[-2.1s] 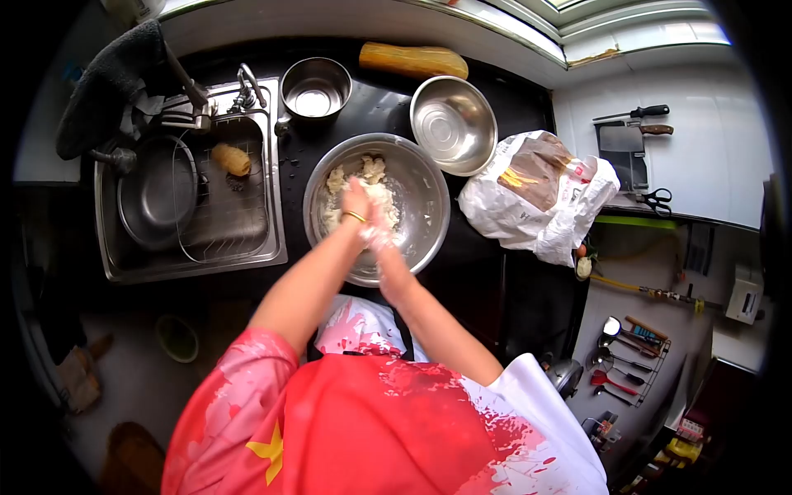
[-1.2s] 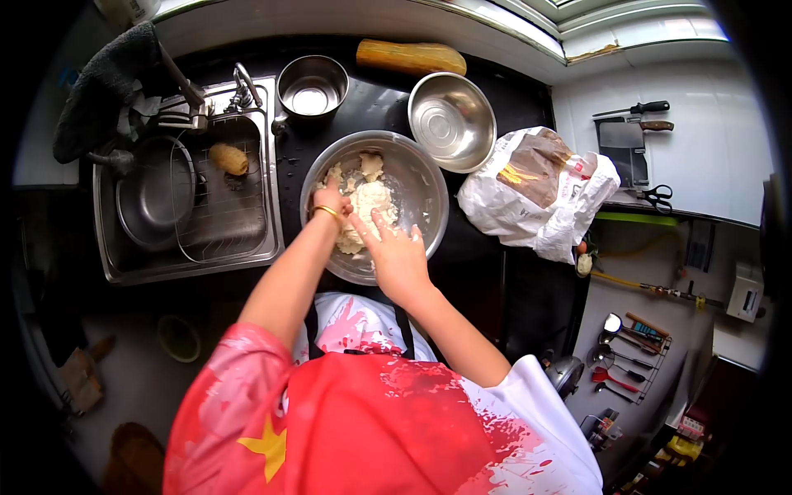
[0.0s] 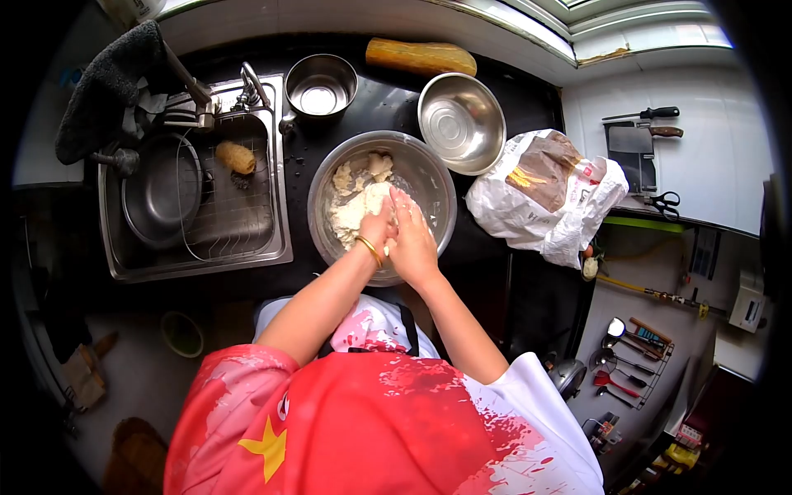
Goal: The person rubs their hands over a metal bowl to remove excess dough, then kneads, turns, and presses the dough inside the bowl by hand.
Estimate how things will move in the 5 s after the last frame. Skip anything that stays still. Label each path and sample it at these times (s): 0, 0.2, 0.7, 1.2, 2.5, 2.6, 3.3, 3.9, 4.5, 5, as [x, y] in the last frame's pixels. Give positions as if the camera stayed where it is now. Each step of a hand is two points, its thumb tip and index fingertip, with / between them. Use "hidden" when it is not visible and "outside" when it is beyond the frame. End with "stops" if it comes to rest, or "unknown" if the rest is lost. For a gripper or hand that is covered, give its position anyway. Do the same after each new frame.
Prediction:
left hand: [382, 196]/[393, 209] [365, 183]/[376, 204] [407, 218]/[406, 241] [363, 187]/[400, 191] [408, 218]/[416, 211] [408, 217]/[413, 209] [407, 224]/[409, 231] [416, 232]/[423, 206] [407, 198]/[374, 156] [348, 204]/[345, 202]
right hand: [393, 235]/[395, 190] [410, 211]/[420, 188] [428, 181]/[409, 180] [381, 208]/[383, 189] [452, 182]/[420, 163] [452, 184]/[420, 164] [449, 202]/[410, 181] [454, 206]/[417, 189] [419, 197]/[417, 183] [393, 220]/[398, 200]

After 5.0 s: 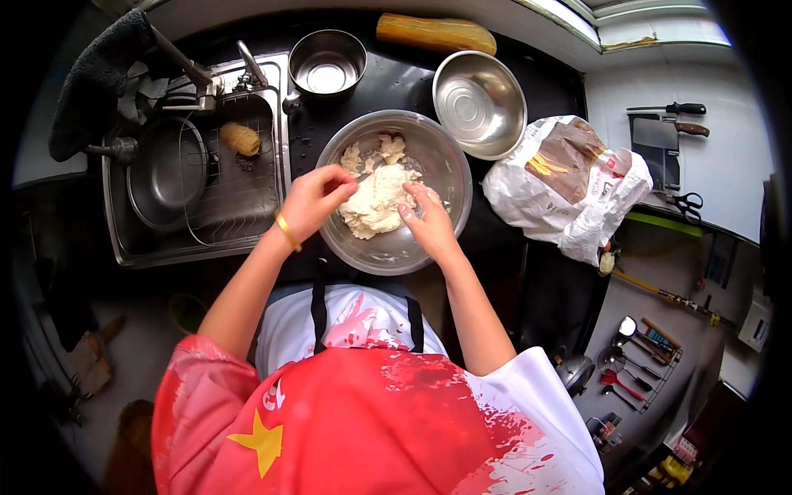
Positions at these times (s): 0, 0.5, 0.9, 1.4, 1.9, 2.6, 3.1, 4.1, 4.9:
large metal mixing bowl: [394, 192] [394, 192] [394, 192] [393, 193] [388, 194] [384, 193] [381, 194] [378, 184] [381, 182]
lump of white dough: [377, 199] [377, 199] [377, 199] [390, 189] [394, 169] [390, 164] [400, 165] [392, 165] [392, 165]
left hand: [354, 189]/[350, 187] [325, 265]/[320, 259] [350, 243]/[338, 239] [344, 221]/[339, 214] [320, 173]/[320, 141] [339, 202]/[348, 190] [314, 186]/[302, 173] [311, 173]/[304, 165] [315, 169]/[308, 160]
right hand: [403, 206]/[409, 185] [394, 214]/[395, 198] [394, 215]/[396, 188] [364, 220]/[341, 192] [394, 172]/[406, 137] [404, 184]/[395, 165] [350, 158]/[354, 139] [339, 205]/[329, 201] [399, 221]/[399, 218]

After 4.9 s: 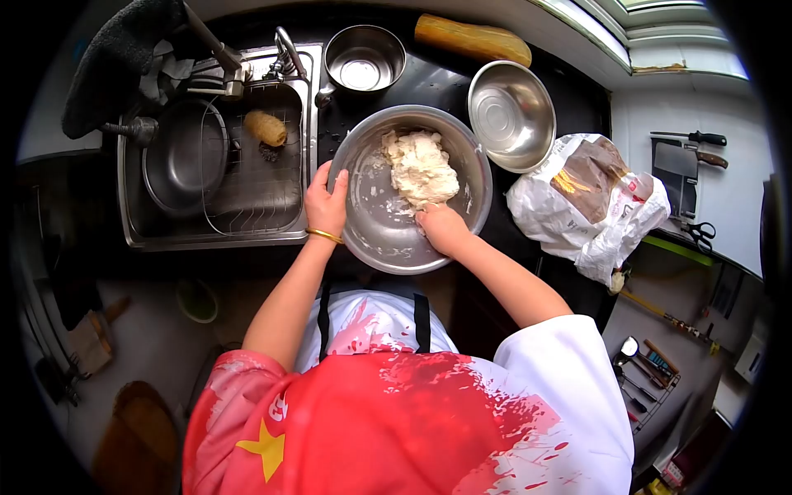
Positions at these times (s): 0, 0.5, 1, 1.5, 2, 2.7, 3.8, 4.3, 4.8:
left hand: [345, 171]/[337, 161] [347, 171]/[336, 151] [347, 170]/[337, 150] [346, 164]/[337, 143] [346, 159]/[340, 139] [348, 160]/[341, 139] [375, 216]/[380, 205] [271, 216]/[269, 215] [237, 214]/[236, 208]
right hand: [422, 229]/[422, 226] [383, 257]/[382, 252] [376, 232]/[375, 230] [431, 174]/[422, 152] [420, 201]/[422, 196] [430, 197]/[430, 191] [389, 212]/[381, 208] [385, 216]/[372, 212] [415, 211]/[403, 205]

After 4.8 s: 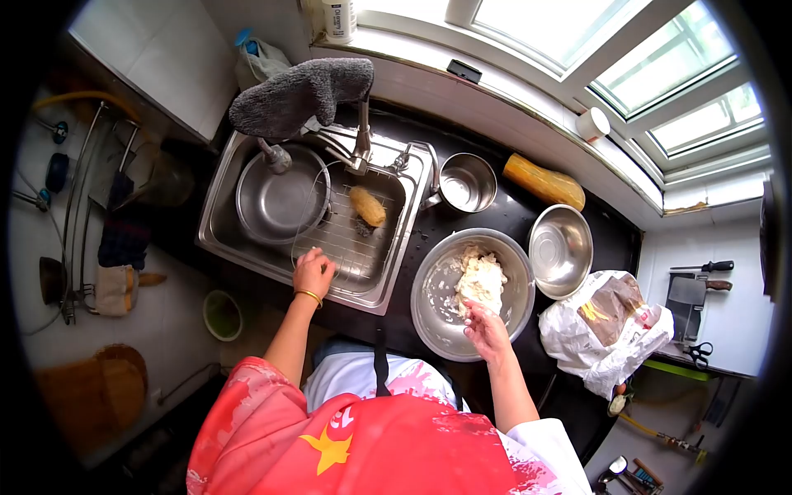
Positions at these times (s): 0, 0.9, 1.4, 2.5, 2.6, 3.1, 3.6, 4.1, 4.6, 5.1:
large metal mixing bowl: [473, 295] [473, 294] [471, 298] [472, 298] [472, 298] [476, 306] [476, 306] [476, 306] [474, 306] [454, 284]
lump of white dough: [480, 282] [478, 285] [470, 292] [475, 308] [480, 313] [476, 308] [465, 309] [485, 321] [475, 313] [463, 295]
left hand: [327, 264]/[327, 259] [433, 276]/[426, 252] [427, 274]/[420, 258] [427, 272]/[424, 257] [428, 271]/[424, 257] [436, 275]/[432, 264] [435, 277]/[433, 264] [436, 278]/[434, 264] [434, 275]/[432, 262] [409, 253]/[405, 239]
right hand: [476, 309]/[467, 303] [478, 278]/[501, 262] [460, 297]/[494, 275] [471, 276]/[482, 280] [476, 279]/[481, 282] [443, 311]/[449, 301] [448, 281]/[454, 279] [454, 334]/[457, 319] [450, 304]/[455, 299] [494, 259]/[479, 253]

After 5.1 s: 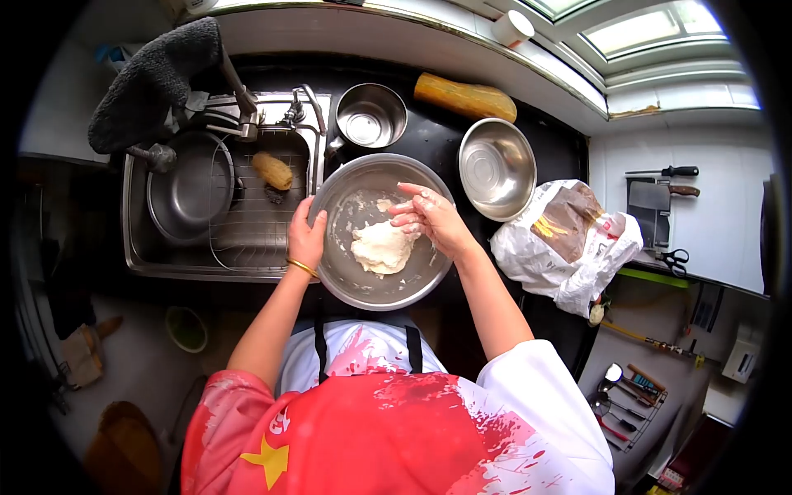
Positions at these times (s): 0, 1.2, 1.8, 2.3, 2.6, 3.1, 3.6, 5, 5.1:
lump of white dough: [384, 246] [384, 246] [384, 246] [384, 246] [384, 246] [384, 246] [395, 243] [386, 226] [386, 226]
left hand: [323, 211]/[315, 197] [329, 208]/[325, 195] [337, 211]/[332, 201] [323, 205]/[326, 200] [335, 216]/[329, 204] stops
right hand: [416, 196]/[399, 192] [345, 224]/[338, 219] [355, 237]/[355, 237] [343, 231]/[345, 229] [401, 179]/[397, 178] [373, 188]/[373, 186] [391, 220]/[396, 200] [361, 122]/[365, 111] [360, 123]/[369, 119]

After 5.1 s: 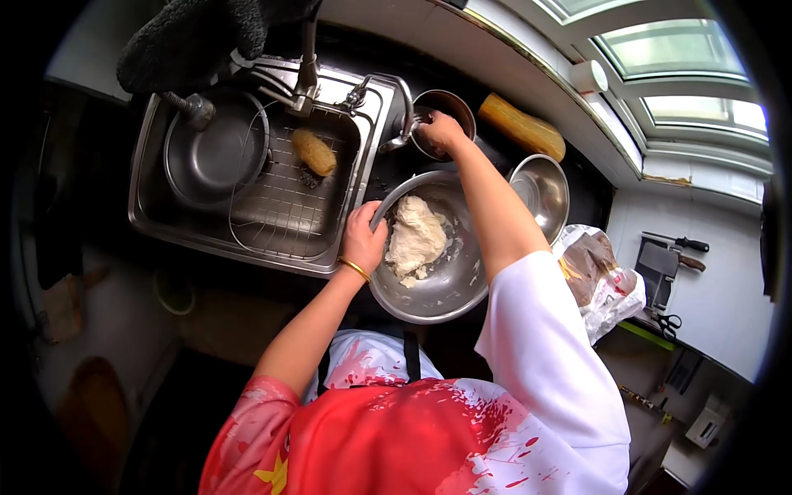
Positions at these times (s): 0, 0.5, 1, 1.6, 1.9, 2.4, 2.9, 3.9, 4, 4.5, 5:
large metal mixing bowl: [432, 246] [435, 248] [439, 250] [442, 252] [443, 248] [445, 245] [445, 251] [448, 252] [448, 252] [449, 254] [450, 259]
left hand: [381, 220]/[381, 205] [382, 221]/[382, 205] [386, 221]/[387, 204] [389, 221]/[388, 204] [387, 221]/[384, 204] [388, 219]/[387, 202] [393, 216]/[394, 199] [398, 217]/[400, 201] [398, 217]/[400, 201] [399, 218]/[400, 202] [404, 222]/[408, 207]
right hand: [419, 126]/[426, 123] [470, 220]/[466, 209] [448, 313]/[463, 295] [454, 265]/[447, 250] [446, 271]/[440, 258] [451, 261]/[446, 247] [461, 228]/[459, 217] [464, 241]/[464, 228] [462, 254]/[464, 241] [473, 278]/[477, 274] [479, 253]/[484, 243]

